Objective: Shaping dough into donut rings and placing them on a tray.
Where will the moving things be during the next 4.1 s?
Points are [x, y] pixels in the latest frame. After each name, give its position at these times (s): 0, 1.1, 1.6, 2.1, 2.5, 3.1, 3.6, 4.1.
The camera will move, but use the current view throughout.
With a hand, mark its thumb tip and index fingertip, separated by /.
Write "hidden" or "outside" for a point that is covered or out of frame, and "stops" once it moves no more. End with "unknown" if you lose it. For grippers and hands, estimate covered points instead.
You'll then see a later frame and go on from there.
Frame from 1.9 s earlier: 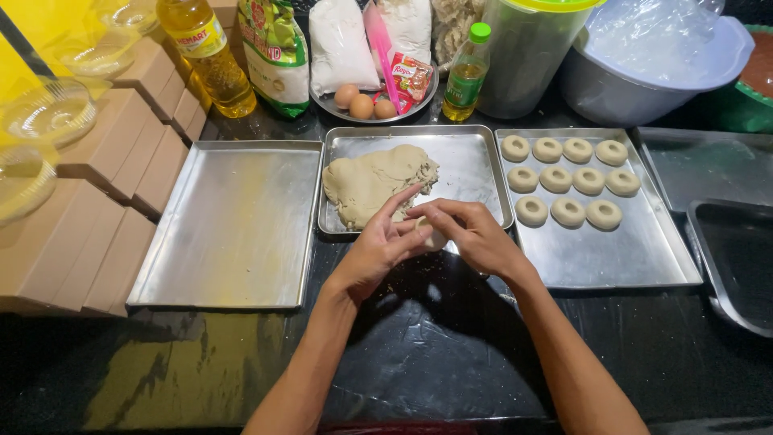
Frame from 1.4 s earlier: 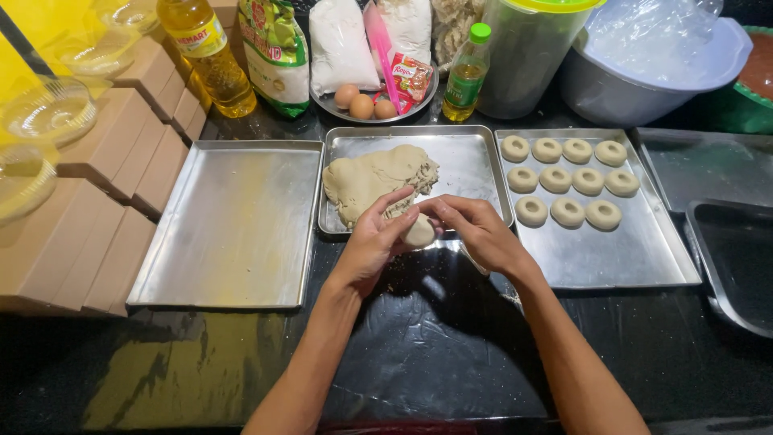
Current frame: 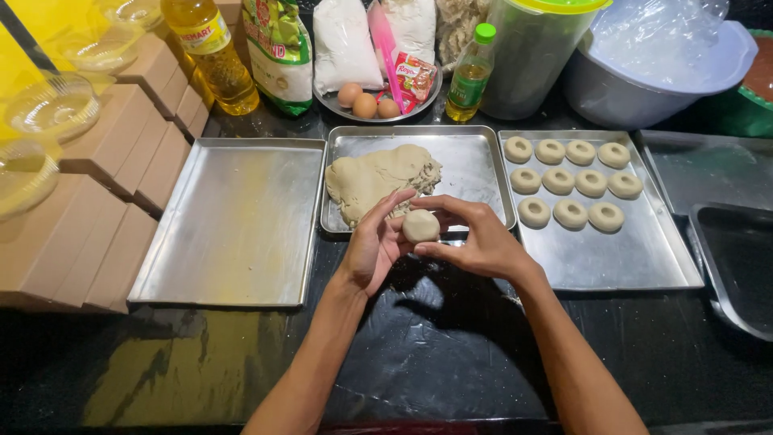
right hand: [417, 253]/[411, 204] [417, 233]/[409, 210] [424, 225]/[410, 216] [434, 219]/[421, 202] [431, 236]/[421, 204] [424, 255]/[414, 210] [417, 252]/[410, 210] [418, 249]/[408, 226]

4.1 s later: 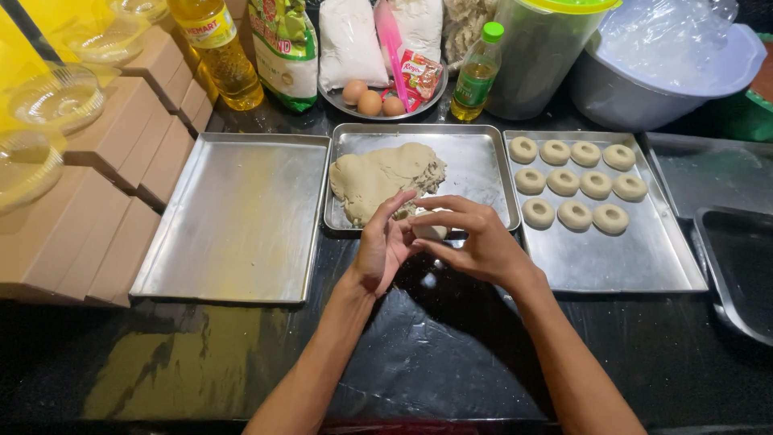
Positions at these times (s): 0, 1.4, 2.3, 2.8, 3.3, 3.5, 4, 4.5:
small piece of dough: [430, 226] [423, 229] [425, 255] [417, 260] [424, 253] stops
small tube-shaped hole cutter: hidden hidden hidden [473, 264] [475, 251] [453, 224] [430, 239] [428, 242]
left hand: [394, 197]/[418, 190] [392, 192]/[418, 189] [412, 194]/[418, 194] [427, 279]/[408, 239] [435, 275]/[420, 245] [436, 276]/[425, 245] [413, 232]/[413, 226] [424, 232]/[418, 231]
right hand: [422, 248]/[412, 224] [424, 243]/[416, 188] [433, 246]/[429, 239] [457, 238]/[470, 239] [467, 243]/[481, 231] [451, 233]/[450, 206] [438, 243]/[435, 228] [435, 248]/[432, 232]

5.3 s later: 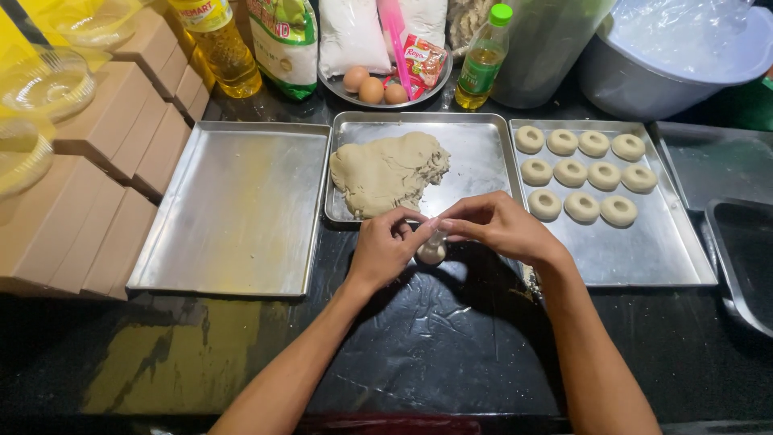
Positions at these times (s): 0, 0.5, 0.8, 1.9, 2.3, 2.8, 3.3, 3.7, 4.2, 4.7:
left hand: [433, 224]/[424, 220] [429, 227]/[422, 224] [426, 227]/[420, 224] [429, 229]/[418, 221] [428, 230]/[419, 220] [429, 230]/[420, 221] [412, 228]/[412, 220] [423, 263]/[423, 234] [439, 272]/[423, 239] [434, 271]/[430, 229]
right hand: [445, 226]/[437, 226] [441, 227]/[434, 227] [440, 227]/[432, 227] [436, 231]/[435, 235] [436, 231]/[435, 234] [436, 229]/[429, 227] [436, 247]/[426, 236] [439, 247]/[428, 231] [427, 239]/[437, 227] [441, 247]/[426, 226]

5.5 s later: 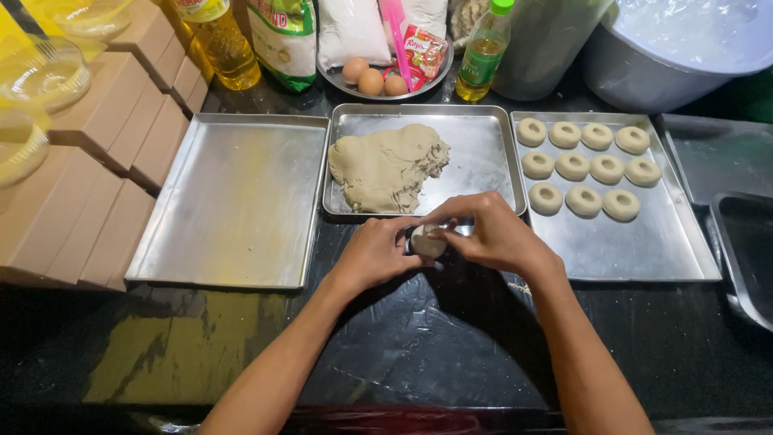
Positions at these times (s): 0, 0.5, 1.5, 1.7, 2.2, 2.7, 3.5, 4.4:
small tube-shaped hole cutter: [431, 231] [432, 225] [429, 228] [432, 224] [434, 226] [436, 226] [465, 252] [465, 255]
left hand: [429, 265]/[424, 225] [427, 264]/[427, 225] [429, 264]/[424, 227] [427, 264]/[426, 226] [429, 265]/[427, 228] [429, 266]/[427, 228] [440, 268]/[430, 242] [441, 269]/[423, 248]
right hand: [442, 236]/[425, 222] [428, 230]/[442, 221] [428, 233]/[428, 219] [423, 230]/[439, 221] [423, 234]/[444, 224] [427, 234]/[446, 225] [461, 233]/[467, 230] [461, 228]/[461, 224]

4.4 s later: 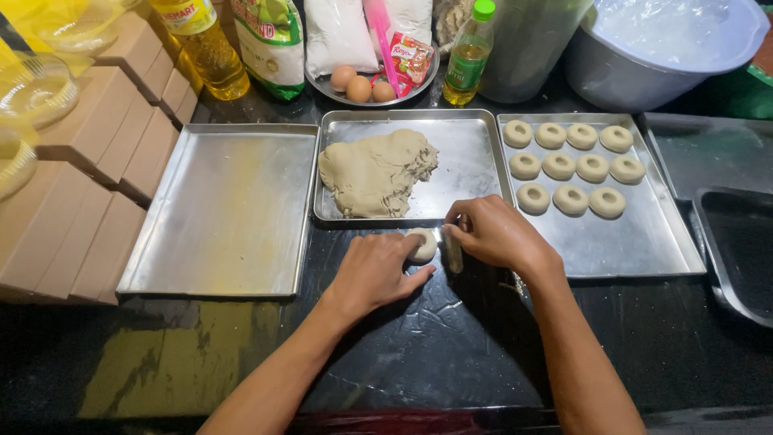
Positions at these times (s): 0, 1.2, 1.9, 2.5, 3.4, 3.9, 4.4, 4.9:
small piece of dough: [420, 245] [420, 247] [413, 245] [392, 226] [392, 233] [388, 224] stops
left hand: [431, 270]/[413, 250] [414, 245]/[407, 228] [400, 210]/[395, 225] [358, 188]/[414, 202] [378, 198]/[414, 211] [363, 195]/[396, 196] [371, 196]/[405, 211] [374, 199]/[406, 218]
right hand: [449, 229]/[450, 225] [435, 228]/[437, 221] [416, 263]/[427, 249] [394, 257]/[400, 238] [388, 253]/[405, 247] [396, 250]/[398, 234] [392, 249]/[394, 232] [387, 253]/[393, 243]

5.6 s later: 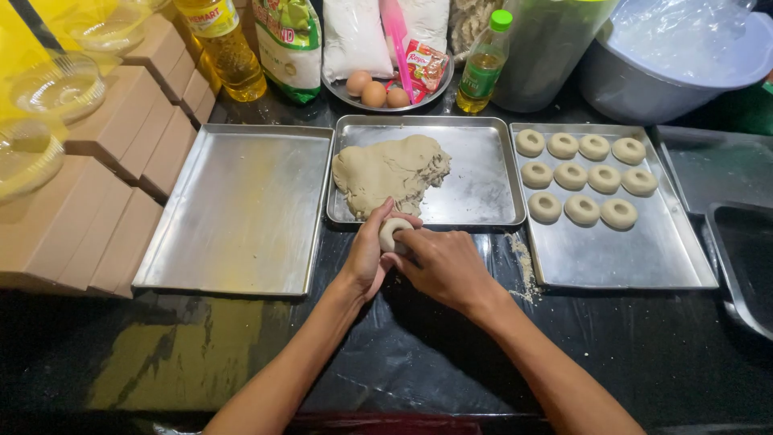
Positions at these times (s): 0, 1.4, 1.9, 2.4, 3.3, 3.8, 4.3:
small piece of dough: [395, 234] [400, 241] [405, 237] [408, 246] [402, 232] [401, 229] [397, 228]
left hand: [386, 200]/[416, 224] [386, 201]/[414, 218] [384, 201]/[423, 218] [388, 202]/[426, 224] [374, 198]/[414, 207] [387, 199]/[419, 211] [382, 198]/[415, 202]
right hand: [389, 260]/[404, 249] [403, 240]/[402, 215] [411, 232]/[409, 215] [402, 246]/[398, 222] [397, 258]/[409, 238] [399, 258]/[406, 231] [403, 251]/[405, 235]

